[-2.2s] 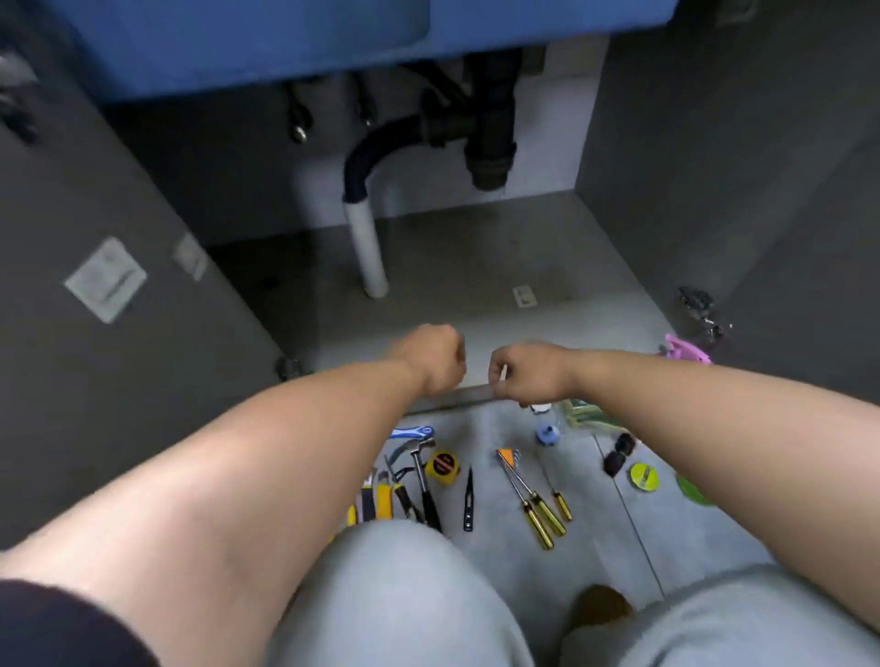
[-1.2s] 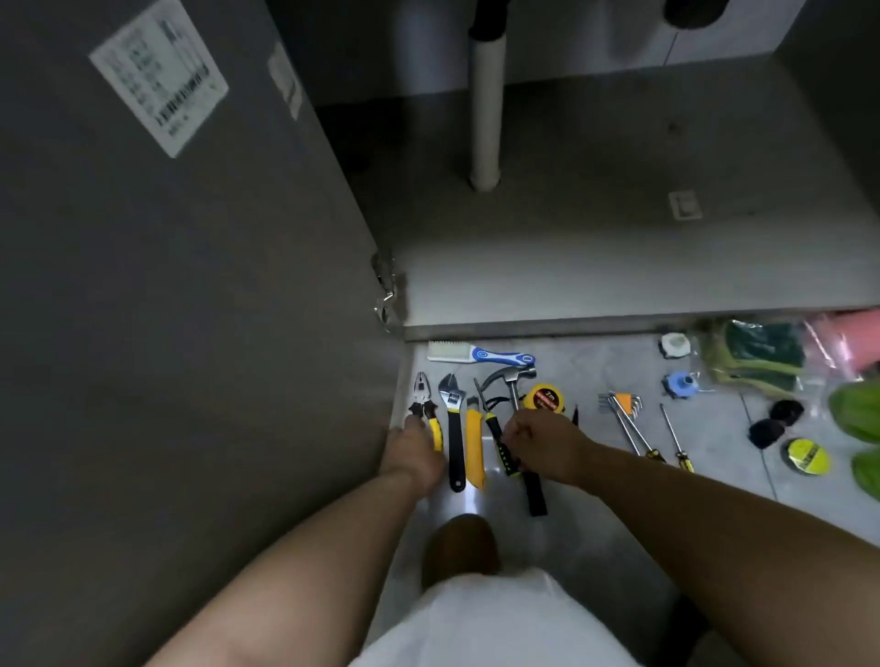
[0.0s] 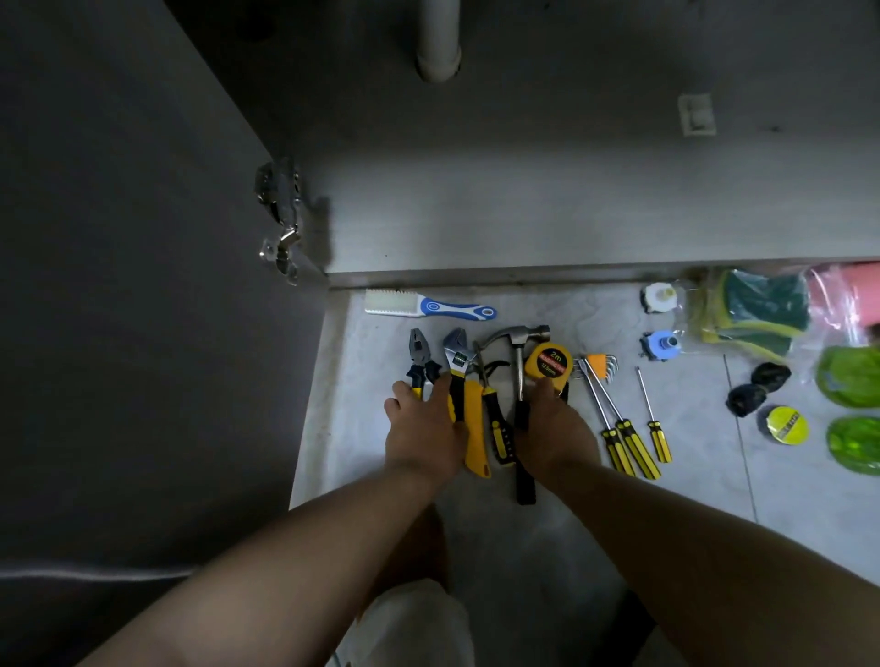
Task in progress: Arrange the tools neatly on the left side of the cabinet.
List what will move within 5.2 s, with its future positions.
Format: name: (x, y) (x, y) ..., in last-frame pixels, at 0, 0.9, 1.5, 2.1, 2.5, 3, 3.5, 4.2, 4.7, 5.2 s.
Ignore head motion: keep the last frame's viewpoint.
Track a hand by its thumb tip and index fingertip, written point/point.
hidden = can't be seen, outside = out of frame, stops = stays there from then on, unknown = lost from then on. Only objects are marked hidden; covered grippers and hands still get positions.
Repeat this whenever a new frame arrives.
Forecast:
claw hammer: (521, 408) (582, 441) (426, 463) (371, 442) (366, 401) (368, 384) (356, 354) (368, 368) stops
adjustable wrench: (457, 385) (490, 419) (490, 419) (490, 419) (490, 419) (490, 419) (506, 412) (416, 405) (399, 384) (401, 379)
yellow-handled pliers: (421, 374) (469, 385) (469, 385) (469, 385) (469, 385) (469, 385) (469, 385) (469, 385) (469, 385) (466, 375)
yellow utility knife: (476, 426) (476, 426) (476, 426) (476, 426) (476, 426) (476, 426) (476, 426) hidden hidden (535, 445)
left hand: (459, 416)/(443, 366) (552, 388)/(552, 412) (436, 401)/(441, 410) (378, 410)/(392, 423) (374, 389)/(383, 396) (377, 406)/(372, 382) (377, 398)/(373, 379) (410, 406)/(424, 413) (395, 407)/(398, 399) (472, 429)/(488, 365)
right hand: (522, 425)/(529, 397) (546, 431)/(567, 431) (514, 472)/(499, 439) (512, 449)/(504, 452) (514, 427)/(520, 403) (519, 386)/(520, 385) (491, 391)/(514, 393) (419, 388)/(418, 394) (504, 419)/(516, 396) (527, 429)/(548, 398)

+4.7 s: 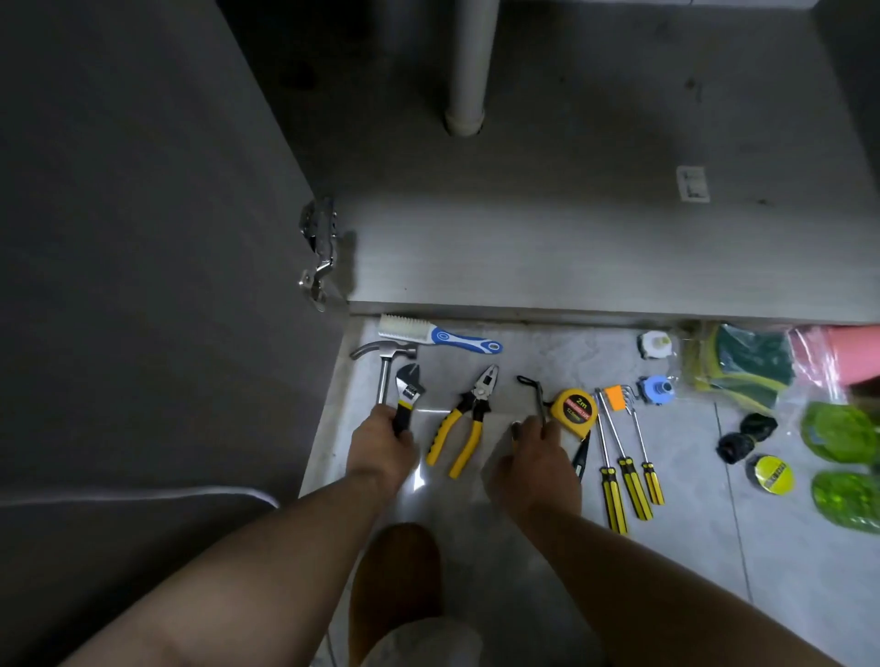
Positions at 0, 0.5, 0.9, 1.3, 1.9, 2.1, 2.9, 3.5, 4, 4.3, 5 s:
yellow-handled pliers: (466, 419) (471, 406) (452, 416) (460, 422) (460, 451) stops
yellow utility knife: hidden (533, 479) (509, 478) (517, 486) stops
blue and white scrub brush: (440, 336) (440, 336) (440, 336) (439, 337) (620, 361) (850, 362) (847, 611) (814, 547) (842, 592) stops
left hand: (401, 433)/(404, 425) (473, 459)/(493, 398) (476, 464)/(468, 403) (464, 412)/(458, 379) (646, 368)/(629, 373) outside/(879, 359) outside/(858, 548) (740, 465)/(736, 457) (834, 373)/(815, 359) (785, 385)/(765, 369) (477, 427)/(467, 421)
right hand: (505, 451)/(517, 430) (527, 463)/(548, 434) (493, 444)/(501, 417) (475, 364)/(470, 328) (663, 414)/(683, 400) outside (848, 655)/(851, 663) (785, 574)/(781, 571) outside outside (589, 470)/(586, 458)

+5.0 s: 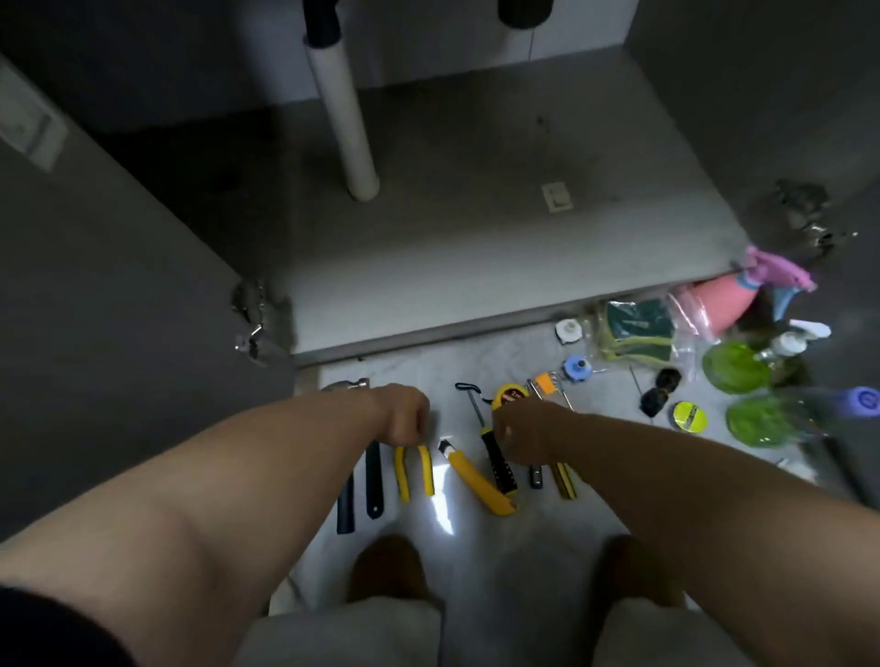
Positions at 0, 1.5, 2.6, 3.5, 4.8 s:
yellow utility knife: (477, 479) (431, 436) (432, 430) (429, 402) (429, 402)
yellow tape measure: (510, 397) (510, 397) (523, 401) (486, 364) (475, 356)
hex key set in orange holder: (545, 384) (545, 384) (545, 384) (543, 381) (519, 347)
screwdriver with thick black and yellow grip: (492, 447) (454, 417) (446, 415) stops
long yellow striped screwdriver: (561, 476) (561, 476) (561, 476) (561, 476) (542, 432)
left hand: (416, 434)/(410, 432) (431, 458)/(415, 414) (443, 463)/(445, 421) (469, 416)/(491, 362) (472, 493)/(481, 443)
right hand: (512, 446)/(514, 438) (458, 476)/(463, 451) (488, 449)/(485, 414) (545, 395)/(546, 376) (564, 456)/(569, 443)

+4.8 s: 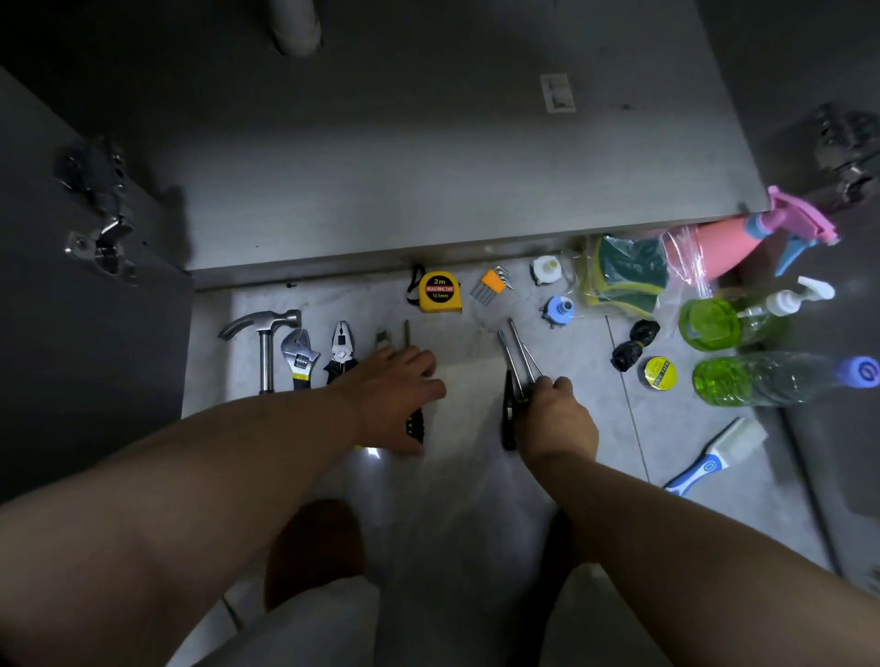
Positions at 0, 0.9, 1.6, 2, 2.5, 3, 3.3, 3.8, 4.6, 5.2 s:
long yellow striped screwdriver: (520, 389) (439, 390) stops
long yellow striped screwdriver: (527, 360) (527, 360) (460, 394) (466, 399) (475, 384) stops
small yellow striped screwdriver: (533, 366) (533, 366) (533, 366) (548, 380) (546, 375) (508, 385) (489, 390) (496, 396) (499, 387) (506, 401)
black voltage tester pen: (509, 410) (509, 410) (509, 410) (509, 410) (509, 410) (509, 410) (509, 410) (534, 380) (545, 379) (545, 379)
left hand: (427, 452)/(439, 394) (428, 442)/(456, 371) (437, 444)/(452, 380) (442, 442)/(458, 379) (465, 442)/(481, 386) (463, 424)/(484, 369) (439, 446)/(459, 377) (455, 444)/(471, 374) (457, 446)/(491, 364) (472, 441)/(482, 366)
right hand: (532, 410)/(537, 397) (473, 386)/(484, 383) (457, 411)/(473, 409) (499, 415)/(522, 394) (520, 404)/(531, 391) (527, 380)/(536, 378) (490, 400)/(495, 395) (533, 405)/(546, 385) (498, 405)/(504, 393) (495, 352)/(502, 317)

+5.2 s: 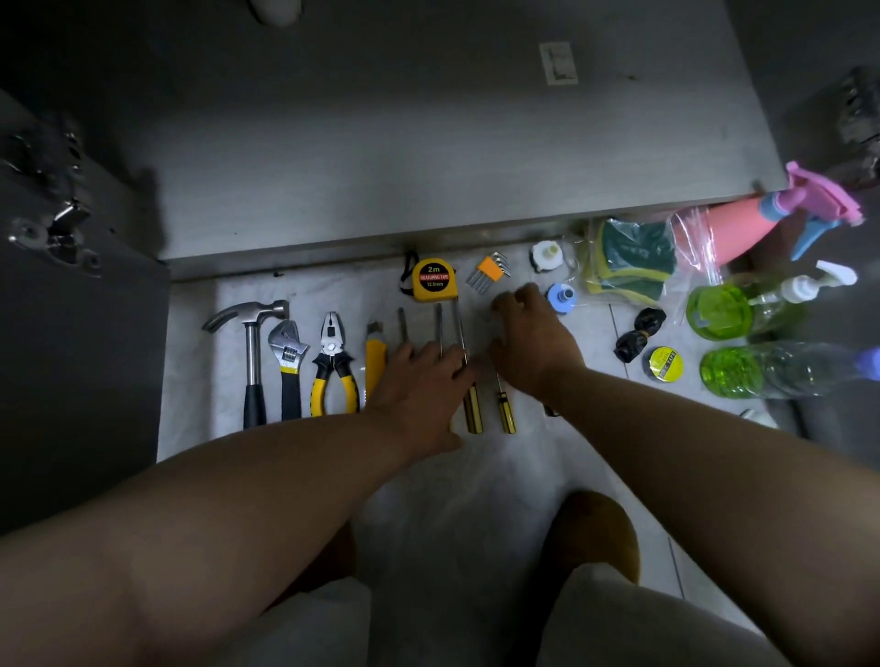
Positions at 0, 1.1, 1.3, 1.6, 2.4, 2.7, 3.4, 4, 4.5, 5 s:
claw hammer: (253, 369) (253, 369) (253, 369) (248, 402) (280, 394) (301, 388) (283, 251) (203, 143) (176, 125) (176, 134)
adjustable wrench: (289, 373) (289, 373) (289, 373) (289, 373) (289, 373) (289, 373) (280, 402) (274, 374) (283, 374) (321, 348)
small yellow striped screwdriver: (502, 395) (496, 370) (499, 375) (474, 402) stops
left hand: (467, 436)/(477, 358) (375, 338)/(382, 317) (342, 361)/(340, 339) (258, 423)/(248, 391) (306, 433)/(315, 407) (320, 437)/(331, 407) (288, 398)/(265, 404) (279, 410)/(265, 403) (299, 397)/(303, 378) (342, 370)/(345, 350)
right hand: (491, 343)/(498, 306) (469, 388)/(484, 384) (470, 405)/(480, 389) (400, 433)/(412, 409) (292, 410)/(295, 426) (295, 428)/(283, 412) (280, 273)/(262, 266) (194, 219)/(219, 184) (194, 208)/(183, 169) (327, 399)/(347, 407)

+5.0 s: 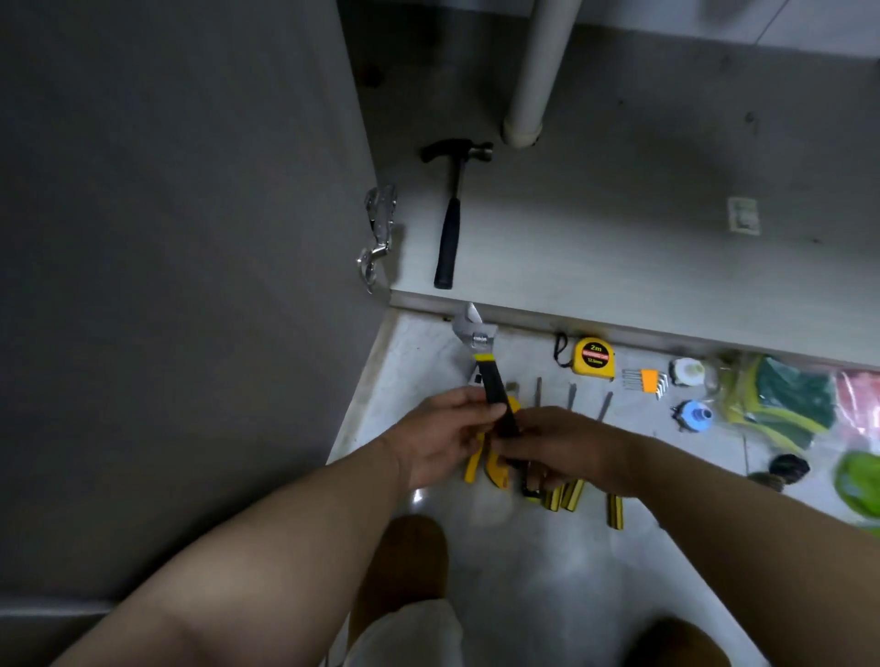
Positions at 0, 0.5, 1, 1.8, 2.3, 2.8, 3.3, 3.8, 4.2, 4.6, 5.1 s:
claw hammer: (452, 213) (457, 204) (446, 201) (419, 196) (415, 198) stops
adjustable wrench: (496, 392) (541, 249) (499, 222) (483, 219) (460, 220) (463, 212) stops
yellow-handled pliers: (476, 454) (476, 454) (476, 454) (476, 454) (476, 454) (474, 410) (477, 412) (493, 403) (526, 251) (505, 217) (498, 223)
yellow utility knife: (498, 461) (498, 461) (498, 461) (498, 461) (498, 461) (498, 461) (501, 424) (541, 385) (620, 268) (559, 235) (547, 220)
left hand: (505, 415)/(508, 400) (473, 266)/(478, 234) (437, 272)/(451, 237) (421, 279)/(410, 217) (426, 279)/(420, 215) (467, 414)/(453, 402) (490, 425)/(455, 399) (506, 435)/(478, 403) (536, 296)/(508, 250) (518, 235)/(486, 214) (453, 253)/(475, 229)
right hand: (491, 435)/(497, 448) (547, 273)/(529, 288) (488, 244)/(485, 264) (484, 275)/(482, 231) (468, 282)/(461, 230) (517, 417)/(514, 407) (495, 450)/(506, 454) (534, 415)/(547, 416) (599, 296)/(615, 314) (543, 250)/(568, 257) (510, 272)/(497, 237)

